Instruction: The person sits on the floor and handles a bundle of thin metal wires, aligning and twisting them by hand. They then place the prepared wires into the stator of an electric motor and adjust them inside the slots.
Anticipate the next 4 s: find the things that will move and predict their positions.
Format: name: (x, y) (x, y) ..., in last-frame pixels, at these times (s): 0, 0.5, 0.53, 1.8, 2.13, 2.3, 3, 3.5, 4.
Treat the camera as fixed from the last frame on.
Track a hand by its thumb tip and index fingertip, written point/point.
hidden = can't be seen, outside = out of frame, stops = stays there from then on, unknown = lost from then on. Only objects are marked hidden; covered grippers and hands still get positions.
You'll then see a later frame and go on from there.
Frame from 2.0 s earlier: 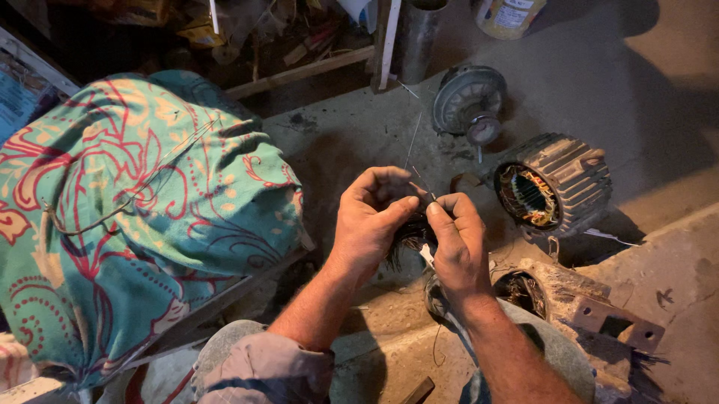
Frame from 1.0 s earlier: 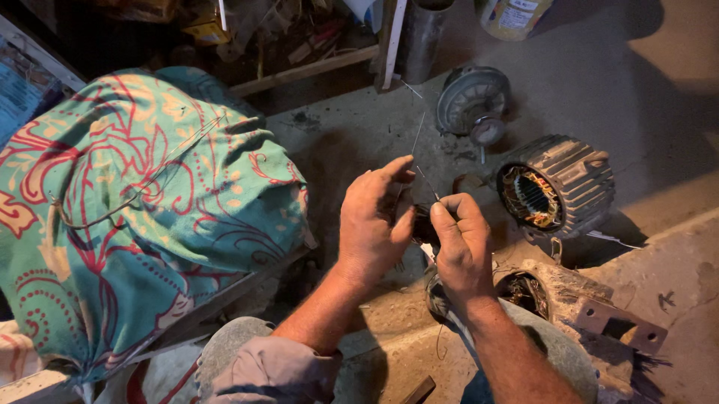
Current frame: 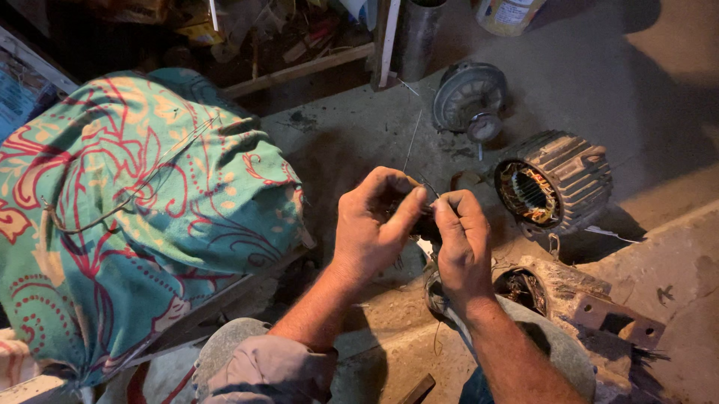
left hand: (421, 193)/(415, 191) (426, 202)/(420, 200) (427, 203)/(419, 200) (420, 203)/(417, 170) (416, 201)/(420, 180) (419, 198)/(421, 183) (421, 202)/(424, 188) (412, 198)/(416, 167) (410, 200)/(419, 175)
right hand: (443, 203)/(436, 218) (457, 196)/(449, 209) (458, 196)/(450, 209) (457, 196)/(449, 209) (456, 195)/(448, 209) (456, 196)/(448, 208) (462, 196)/(452, 207) (457, 200)/(449, 210) (453, 204)/(442, 214)

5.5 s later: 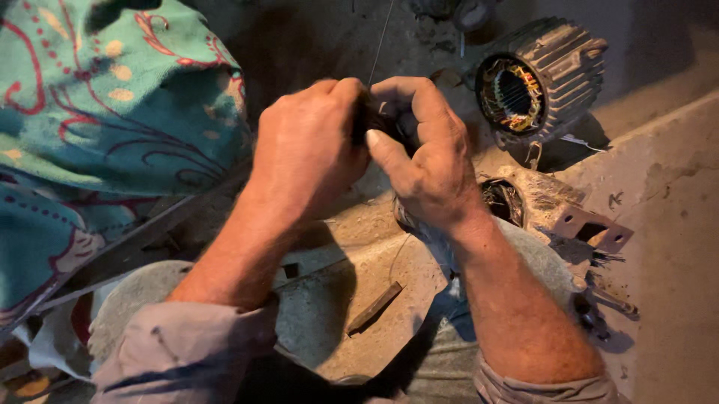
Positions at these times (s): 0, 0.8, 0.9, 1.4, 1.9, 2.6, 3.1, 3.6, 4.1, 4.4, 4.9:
bundle of dark thin wires: (376, 118) (287, 90) (278, 93) (208, 83) (195, 80) (380, 143) (380, 145) (378, 163) (384, 140) (387, 130) (390, 136)
left hand: (363, 133)/(352, 109) (228, 103)/(238, 81) (218, 115)/(231, 95) (190, 145)/(193, 115) (179, 130)/(187, 118) (320, 188)/(313, 169) (341, 211)/(353, 119) (389, 198)/(374, 166) (372, 172)/(369, 153) (367, 162)/(369, 145) (378, 180)/(374, 154)
right hand: (377, 138)/(382, 99) (329, 122)/(342, 120) (325, 124)/(334, 129) (252, 139)/(277, 108) (230, 122)/(271, 78) (451, 104)/(433, 118) (430, 122)/(426, 130) (400, 138)/(405, 139) (423, 148)/(420, 118) (423, 146)/(416, 107) (429, 136)/(418, 105)

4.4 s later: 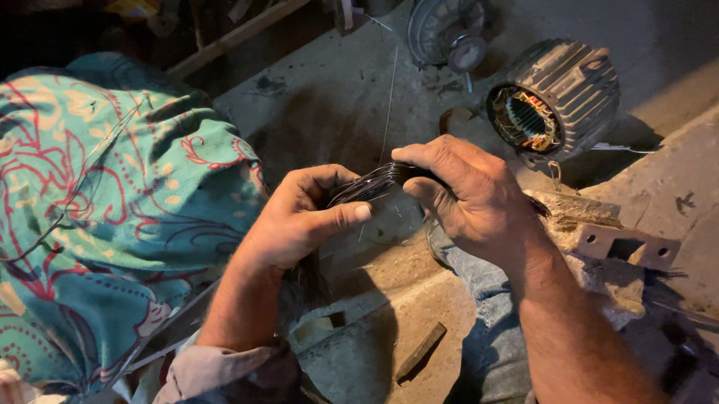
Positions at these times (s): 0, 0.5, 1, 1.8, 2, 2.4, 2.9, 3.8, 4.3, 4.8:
bundle of dark thin wires: (376, 181) (381, 185) (379, 189) (369, 190) (370, 183) (378, 157) (362, 136) (375, 178) (373, 186) (372, 188)
left hand: (365, 212)/(369, 195) (378, 226)/(377, 202) (392, 230)/(382, 214) (386, 204)/(386, 153) (360, 170)/(361, 134) (344, 185)/(351, 167) (420, 238)/(439, 222) (382, 199)/(362, 161) (368, 189)/(372, 153) (389, 205)/(393, 169)
right hand: (404, 190)/(397, 157) (408, 181)/(397, 154) (401, 189)/(400, 169) (391, 183)/(411, 181) (388, 181)/(403, 177) (405, 153)/(403, 162) (444, 132)/(436, 157) (404, 175)/(399, 184) (391, 185)/(395, 186) (393, 185)/(399, 189)

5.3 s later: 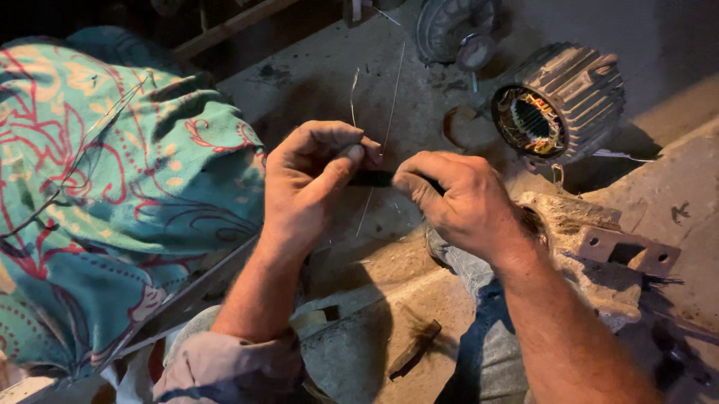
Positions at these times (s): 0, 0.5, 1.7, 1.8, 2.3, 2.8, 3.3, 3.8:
bundle of dark thin wires: (374, 178) (400, 155) (393, 180) (390, 177) (398, 170) (384, 171) (399, 184) (377, 153)
left hand: (356, 158)/(358, 132) (390, 194)/(384, 162) (392, 190)/(405, 151) (406, 196)/(406, 151) (378, 166)/(357, 150) (356, 148)/(355, 117) (381, 169)/(391, 168) (372, 175)/(370, 154)
right hand: (395, 179)/(403, 170) (425, 146)/(419, 157) (414, 177)/(415, 184) (421, 171)/(419, 178) (419, 163)/(415, 178) (413, 160)/(408, 179) (446, 141)/(422, 166) (475, 114)/(465, 113)

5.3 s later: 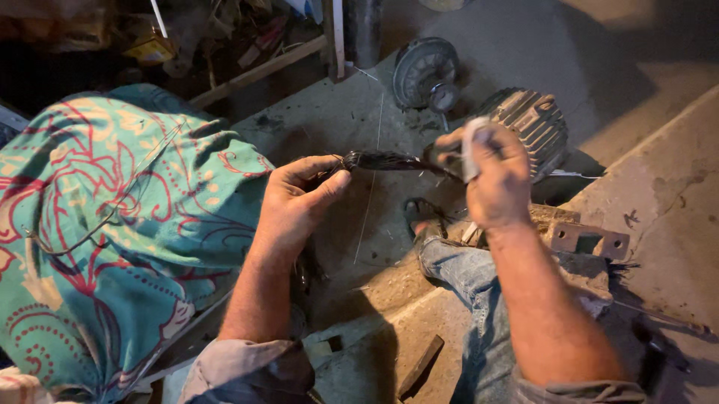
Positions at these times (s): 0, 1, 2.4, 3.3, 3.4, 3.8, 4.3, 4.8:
bundle of dark thin wires: (368, 160) (434, 187) outside hidden hidden hidden hidden hidden
white insulation paper strip: (472, 148) (386, 255) stops
short flat dark bar: (420, 366) (420, 366) (420, 366) (420, 366) (420, 366) (420, 366) (420, 366) (420, 382)
left hand: (345, 179)/(347, 166) (285, 200)/(292, 183) (250, 163)/(273, 145) (373, 184)/(371, 180) (376, 190)/(372, 187) (375, 188)/(368, 186) (423, 261)/(411, 252) (416, 362)/(413, 347)
right hand: (476, 133)/(464, 131) (507, 247)/(527, 227) outside (561, 348)/(548, 344) (549, 354)/(539, 352) (554, 358)/(546, 357) (560, 364)/(555, 366) (650, 331)/(645, 335)

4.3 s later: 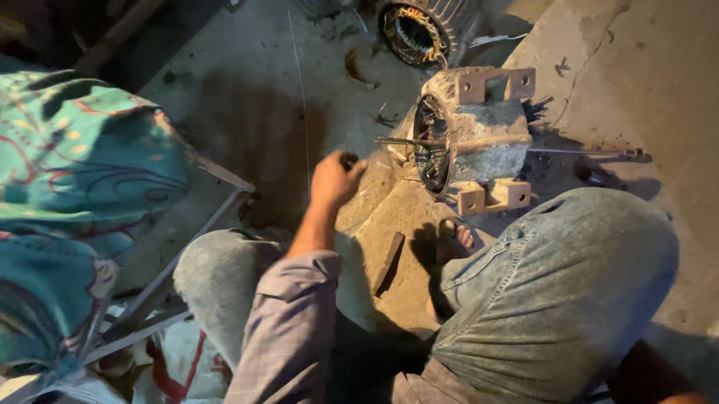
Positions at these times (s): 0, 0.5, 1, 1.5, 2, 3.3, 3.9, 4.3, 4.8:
beige motor stator with mounting feet: (477, 137) (477, 137) (478, 140) (479, 130) (479, 130) (489, 138) (499, 172) (507, 178) (515, 180)
short flat dark bar: (389, 264) (398, 271) (381, 311) (395, 273) stops
left hand: (368, 160)/(356, 157) (395, 258)/(390, 247) (428, 281)/(424, 282) (401, 216)/(391, 217) (441, 187)/(425, 190) (474, 174)/(460, 174) (482, 202)/(466, 194) (447, 185)/(442, 189) (470, 179)/(441, 164)
right hand: (514, 216)/(513, 221) (586, 159)/(584, 166) (547, 111)/(578, 77) (519, 208)/(526, 204) (530, 217)/(531, 221) (536, 198)/(528, 210) (546, 266)/(531, 242) (562, 260)/(545, 239) (608, 165)/(620, 154)

